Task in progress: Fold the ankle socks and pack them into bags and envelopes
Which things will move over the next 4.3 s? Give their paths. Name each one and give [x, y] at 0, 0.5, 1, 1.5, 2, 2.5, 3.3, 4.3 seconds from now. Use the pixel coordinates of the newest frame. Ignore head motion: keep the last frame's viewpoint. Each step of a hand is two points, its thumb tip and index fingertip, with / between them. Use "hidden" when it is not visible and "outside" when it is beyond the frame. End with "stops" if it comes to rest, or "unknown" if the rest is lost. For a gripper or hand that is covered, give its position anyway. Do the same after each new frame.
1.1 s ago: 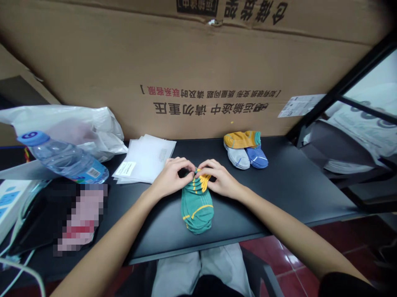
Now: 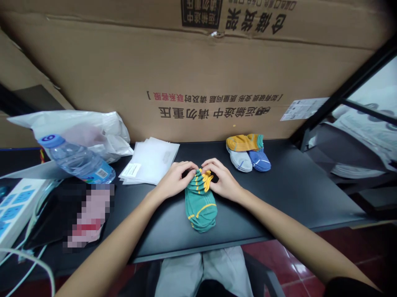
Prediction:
stack of green ankle socks with yellow trim: [201, 201] [201, 199] [201, 198] [201, 197] [202, 192] [203, 191] [209, 185] [205, 173]
frosted plastic zip bag with white label: [151, 161] [151, 161] [151, 161] [151, 161] [151, 161] [151, 161] [151, 161] [174, 165]
left hand: [196, 170]/[200, 172] [197, 169]/[197, 172] [201, 174]/[200, 171] [197, 166]/[198, 172] [200, 167]/[201, 165] [201, 169]/[201, 176] [184, 164]/[184, 162] [191, 170]/[186, 176]
right hand: [206, 179]/[202, 175] [208, 180]/[204, 176] [206, 178]/[205, 167] [204, 174]/[202, 168] [204, 169]/[203, 158] [205, 171]/[206, 155] [208, 163]/[209, 159] [204, 174]/[198, 167]

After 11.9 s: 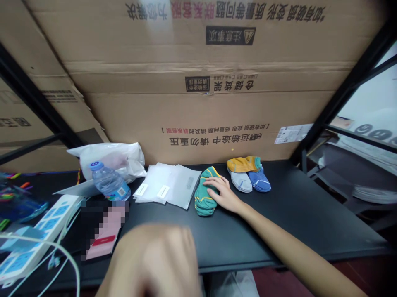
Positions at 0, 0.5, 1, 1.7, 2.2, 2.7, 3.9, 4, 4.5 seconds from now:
stack of green ankle socks with yellow trim: [207, 191] [206, 191] [207, 198] [206, 199] [206, 205] [209, 196] [217, 176] stops
frosted plastic zip bag with white label: [180, 186] [179, 183] [165, 179] [158, 180] [160, 182] [160, 182] [169, 186] [172, 187] [184, 191]
left hand: [199, 236]/[198, 225] [196, 188]/[196, 187] [179, 182]/[182, 177] [174, 181]/[173, 181] [199, 185]/[198, 182] [192, 182]/[193, 179] [184, 182]/[180, 188] [187, 182]/[183, 188] [195, 183]/[189, 189]
right hand: [209, 190]/[204, 185] [214, 187]/[211, 172] [212, 189]/[209, 177] [212, 189]/[209, 177] [211, 187]/[209, 179] [218, 181]/[215, 173] [205, 195]/[197, 188] [196, 203]/[189, 197] [185, 213]/[184, 212]

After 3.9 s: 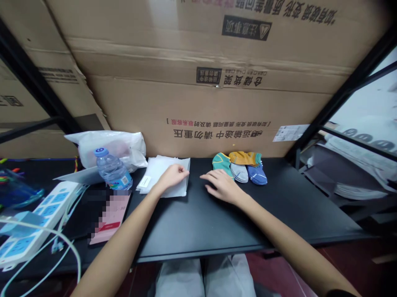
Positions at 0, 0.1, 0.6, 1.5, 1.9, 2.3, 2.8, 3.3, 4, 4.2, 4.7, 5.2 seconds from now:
frosted plastic zip bag with white label: [173, 176] [176, 177] [188, 181] [196, 171] [187, 179] [191, 183] [157, 165] [161, 173] [161, 173] [161, 173] [160, 173] [198, 200]
left hand: [186, 173]/[182, 178] [189, 173]/[185, 178] [198, 173]/[192, 179] [201, 179]/[199, 184] [176, 172]/[170, 177] [197, 185]/[194, 180] [175, 167]/[173, 168] [198, 187]/[197, 188] [200, 187]/[200, 190] [195, 174]/[192, 177] [176, 170]/[176, 166] [205, 189]/[204, 188]
right hand: [207, 185]/[200, 179] [198, 192]/[192, 187] [188, 202]/[186, 201] [202, 182]/[198, 182] [215, 169]/[212, 170] [212, 172]/[210, 168] [215, 172]/[209, 167] [204, 193]/[201, 195] [205, 194]/[203, 197] [205, 195]/[204, 197] [205, 195]/[201, 197] [206, 179]/[205, 187]

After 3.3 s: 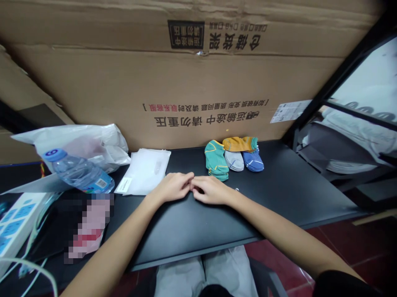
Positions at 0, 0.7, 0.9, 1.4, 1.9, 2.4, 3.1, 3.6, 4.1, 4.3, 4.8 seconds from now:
frosted plastic zip bag with white label: [145, 172] [145, 172] [145, 172] [144, 172] [187, 201] [195, 211] [166, 185] [167, 176] [158, 165] [149, 168] [148, 170]
left hand: [189, 182]/[188, 184] [191, 183]/[191, 185] [184, 169]/[181, 172] [164, 166]/[164, 160] [195, 186]/[195, 185] [193, 172]/[191, 177] [160, 151]/[160, 156] [174, 160]/[175, 152] [172, 174]/[173, 174] [170, 171]/[169, 173] [187, 179]/[188, 181]
right hand: [196, 189]/[193, 191] [197, 190]/[195, 193] [198, 191]/[197, 193] [197, 191]/[193, 193] [197, 174]/[196, 183] [197, 174]/[203, 182] [192, 187]/[199, 198] [190, 182]/[189, 193] [187, 192]/[187, 200] [192, 185]/[191, 191] [211, 161]/[209, 156]

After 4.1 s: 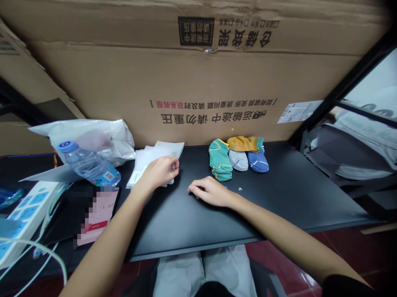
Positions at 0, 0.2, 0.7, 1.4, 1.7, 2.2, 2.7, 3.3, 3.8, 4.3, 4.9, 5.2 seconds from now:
stack of green ankle socks with yellow trim: [220, 159] [220, 159] [217, 160] [188, 193] [191, 198] [205, 198] stops
frosted plastic zip bag with white label: [163, 161] [153, 163] stops
left hand: [176, 170]/[176, 171] [174, 168]/[173, 169] [190, 176]/[191, 178] [189, 165]/[188, 163] [195, 171]/[194, 171] [196, 173]/[197, 167] [196, 170]/[196, 167] [194, 171]/[195, 171] [196, 173]/[196, 167] [196, 173]/[194, 168] [196, 169]/[196, 173] [195, 173]/[193, 169]
right hand: [190, 189]/[190, 196] [195, 182]/[193, 188] [214, 159]/[212, 154] [203, 168]/[204, 183] [206, 164]/[208, 178] [202, 172]/[198, 167] [208, 176]/[202, 179] [207, 172]/[196, 164] [205, 177]/[200, 178] [205, 176]/[195, 173] [204, 176]/[199, 174] [203, 179]/[197, 179]

